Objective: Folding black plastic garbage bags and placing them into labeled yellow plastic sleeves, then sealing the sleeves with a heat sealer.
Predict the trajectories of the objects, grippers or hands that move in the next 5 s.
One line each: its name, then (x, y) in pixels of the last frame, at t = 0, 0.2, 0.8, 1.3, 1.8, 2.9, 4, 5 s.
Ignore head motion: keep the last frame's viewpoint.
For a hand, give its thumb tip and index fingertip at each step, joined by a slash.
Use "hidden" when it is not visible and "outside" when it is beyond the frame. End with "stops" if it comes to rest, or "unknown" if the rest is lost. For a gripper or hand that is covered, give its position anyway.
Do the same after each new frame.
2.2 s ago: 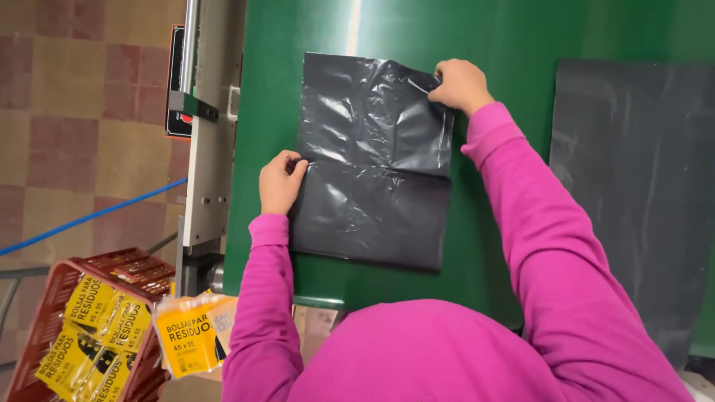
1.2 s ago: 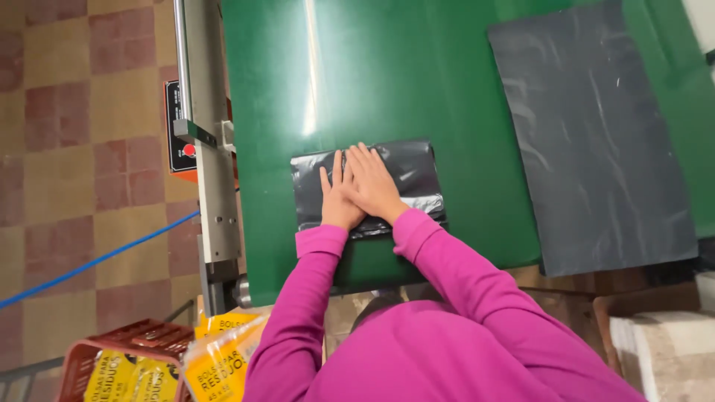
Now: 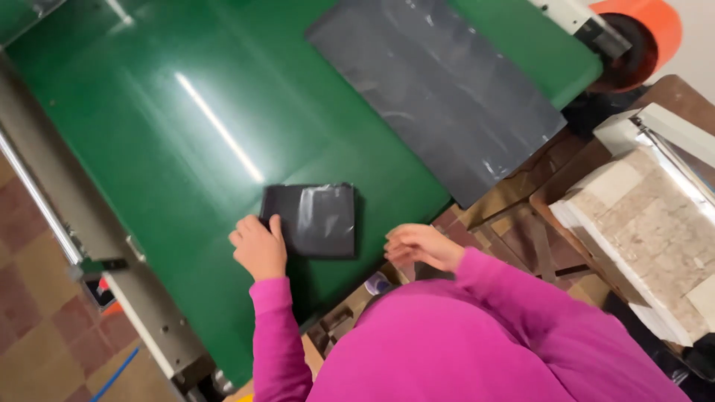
black garbage bag stack: (309, 220) (316, 210) (336, 221) stops
black garbage bag stack: (436, 89) (436, 89) (444, 79) (416, 67) (421, 71) (465, 77) (502, 81) (491, 86)
yellow labeled plastic sleeve: outside outside outside outside outside outside outside (334, 399)
left hand: (284, 217)/(263, 219) (409, 215)/(394, 172) (433, 158)/(432, 152) (367, 111)/(363, 120) (369, 105)/(367, 116) (463, 92)/(436, 65) (468, 70)/(441, 70) (372, 342)/(357, 352)
right hand: (402, 234)/(391, 233) (465, 208)/(456, 199) (541, 111)/(566, 61) (485, 6)/outside outside (438, 93)/(435, 51) (540, 88)/(534, 82) (500, 69)/(502, 69)

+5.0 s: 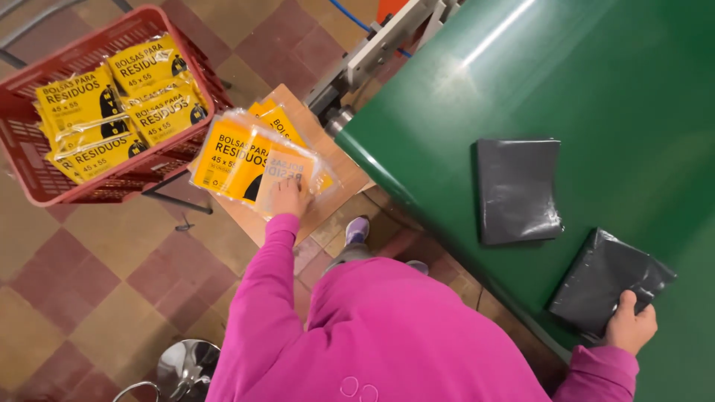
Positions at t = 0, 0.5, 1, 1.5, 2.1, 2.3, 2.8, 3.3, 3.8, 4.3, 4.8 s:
black garbage bag stack: (517, 190) (517, 190) (517, 190) (517, 190) (517, 190) (517, 190) (517, 190) (517, 190) (517, 190) (517, 190) (430, 177)
black garbage bag stack: (609, 285) (609, 283) (603, 315) (642, 332) (633, 320) (617, 281) (625, 305) (569, 287) (544, 277) (518, 308) hidden
yellow labeled plastic sleeve: (251, 164) (248, 184) outside outside (669, 117) (656, 116) (668, 167) (675, 191) (625, 194) (581, 256) (554, 286)
left hand: (312, 195)/(301, 181) (290, 191)/(288, 191) (628, 280)/(652, 274) (680, 145)/(710, 144) (575, 157)/(589, 146) (570, 160)/(581, 148) (595, 200)/(595, 195) (606, 248)/(614, 232) (534, 226)/(532, 212) (492, 262)/(496, 259) (475, 169)/(485, 141)
right hand: (628, 292)/(626, 296) (626, 286)/(627, 288) (622, 321)/(623, 320) (664, 346)/(664, 334) (653, 334)/(650, 321) (640, 293)/(634, 276) (649, 313)/(644, 294) (594, 299)/(600, 286) (593, 267)/(584, 266) (563, 308)/(555, 321) (614, 338)/(614, 348)

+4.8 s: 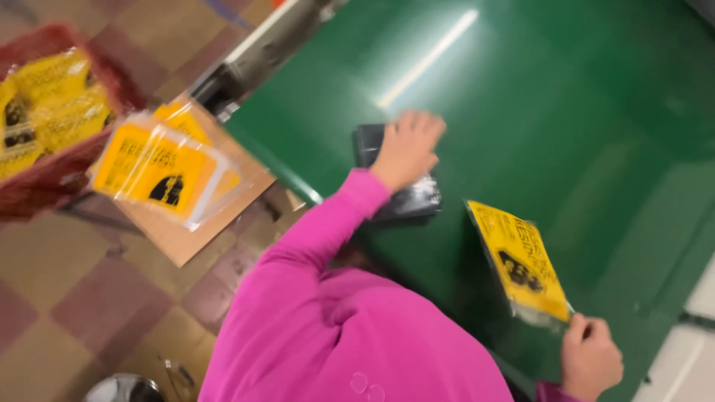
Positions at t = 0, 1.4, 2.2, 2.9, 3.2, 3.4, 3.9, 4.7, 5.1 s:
black garbage bag stack: (398, 175) (450, 211) (461, 246) (400, 230) (399, 221) (390, 219) (465, 179) hidden hidden
yellow labeled plastic sleeve: (520, 264) (538, 252) (538, 252) (538, 252) (538, 252) (538, 252) (538, 252) hidden hidden
yellow labeled plastic sleeve: (159, 171) (173, 174) (424, 154) (422, 135) (404, 136) (400, 137) (437, 162) (486, 203) (489, 204)
left hand: (438, 164)/(443, 137) (208, 176)/(212, 177) (423, 186)/(421, 177) (423, 194)/(425, 185) (364, 172)/(358, 165) (358, 170)/(354, 166) (397, 157)/(395, 152) (508, 240)/(524, 206) (505, 243)/(524, 206)
right hand: (576, 305)/(577, 314) (466, 219)/(469, 216) (466, 261)/(468, 247) (409, 225)/(422, 219) (435, 195)/(433, 194) (432, 196)/(425, 203) (496, 189)/(488, 198) (539, 252)/(538, 257) (533, 254)/(530, 260)

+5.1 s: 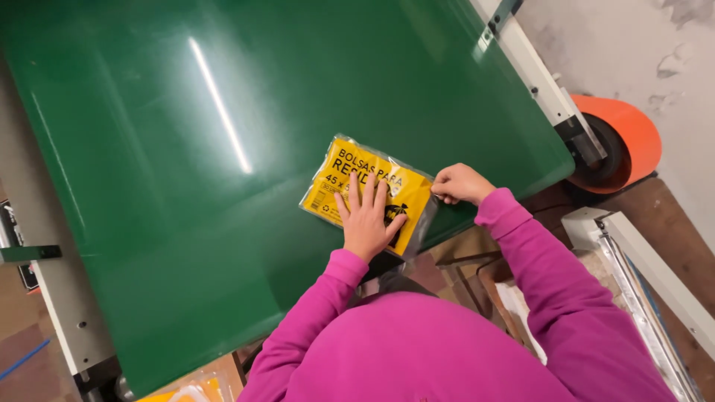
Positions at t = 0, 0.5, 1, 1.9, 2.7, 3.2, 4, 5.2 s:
yellow labeled plastic sleeve: hidden (439, 165) (537, 358) (616, 371) (628, 380) (653, 389) (696, 389) (696, 389)
yellow labeled plastic sleeve: (369, 197) (443, 223) (638, 378) (644, 354) (616, 318) (626, 323) (637, 315) (637, 315)
white heat sealer arm: (668, 288) (668, 288) (668, 288) (668, 288) (668, 288) (668, 288) (668, 288) (692, 322)
left hand: (403, 216)/(380, 181) (429, 236)/(392, 176) (544, 339)/(560, 310) (611, 291)/(601, 291) (595, 262)/(584, 257) (606, 344)/(625, 313) (618, 356)/(642, 324) (628, 338)/(621, 298)
right hand: (433, 187)/(437, 191) (505, 187)/(505, 187) (626, 349)/(632, 340) (656, 365)/(656, 362) (696, 400)/(712, 400) (616, 361)/(658, 353) outside (698, 345)/(714, 343)

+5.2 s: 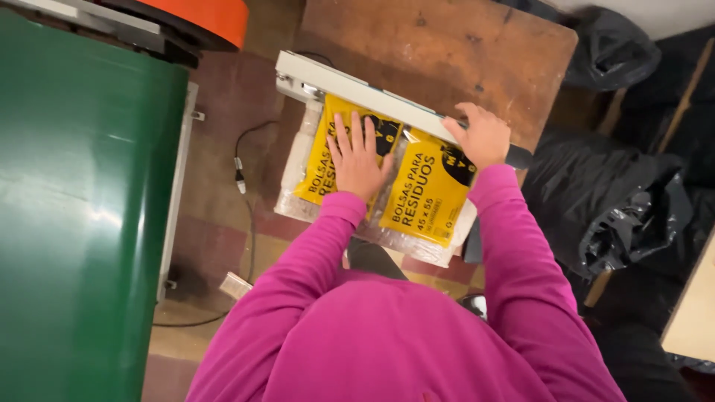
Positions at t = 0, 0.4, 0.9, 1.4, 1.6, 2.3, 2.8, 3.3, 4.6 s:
yellow labeled plastic sleeve: (430, 190) (430, 190) (430, 190) (430, 190) (430, 190) (430, 190) (430, 190) (430, 190) (470, 131)
yellow labeled plastic sleeve: (349, 156) (349, 156) (349, 156) (349, 156) (349, 156) (349, 156) (349, 156) (349, 156) (415, 96)
white heat sealer arm: (404, 111) (403, 101) (416, 90) (416, 78) (420, 73) (423, 59) (428, 50) (430, 39) (503, 31)
left hand: (390, 153)/(365, 116) (393, 155)/(358, 117) (371, 154)/(322, 127) (462, 159)/(428, 122) (468, 164)/(427, 122) (463, 178)/(421, 126) (452, 185)/(420, 135) (383, 94)/(357, 45) (386, 100)/(375, 83)
right hand: (445, 120)/(459, 108) (450, 115)/(463, 103) (448, 105)/(466, 94) (443, 93)/(461, 86) (448, 89)/(465, 84) (453, 80)/(470, 78) (459, 71)/(478, 64) (462, 58)/(482, 52) (488, 120)/(485, 111)

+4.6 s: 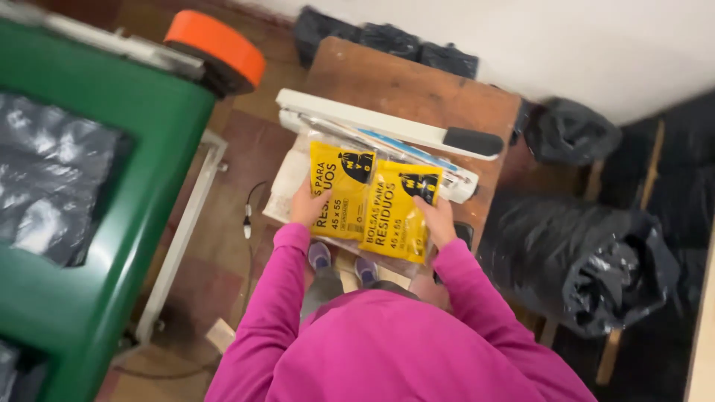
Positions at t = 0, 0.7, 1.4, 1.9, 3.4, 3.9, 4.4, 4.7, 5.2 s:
yellow labeled plastic sleeve: (400, 211) (234, 316) outside outside hidden hidden hidden hidden hidden
yellow labeled plastic sleeve: (340, 190) (160, 363) outside outside hidden hidden hidden hidden hidden
black garbage bag stack: (16, 374) (16, 374) (16, 374) (16, 374) outside outside outside outside outside
left hand: (329, 191)/(319, 178) (213, 379)/(223, 359) outside outside outside outside outside outside outside
right hand: (417, 200)/(416, 192) (244, 295)/(233, 291) outside outside (65, 387)/(63, 400) (15, 332)/outside outside outside outside

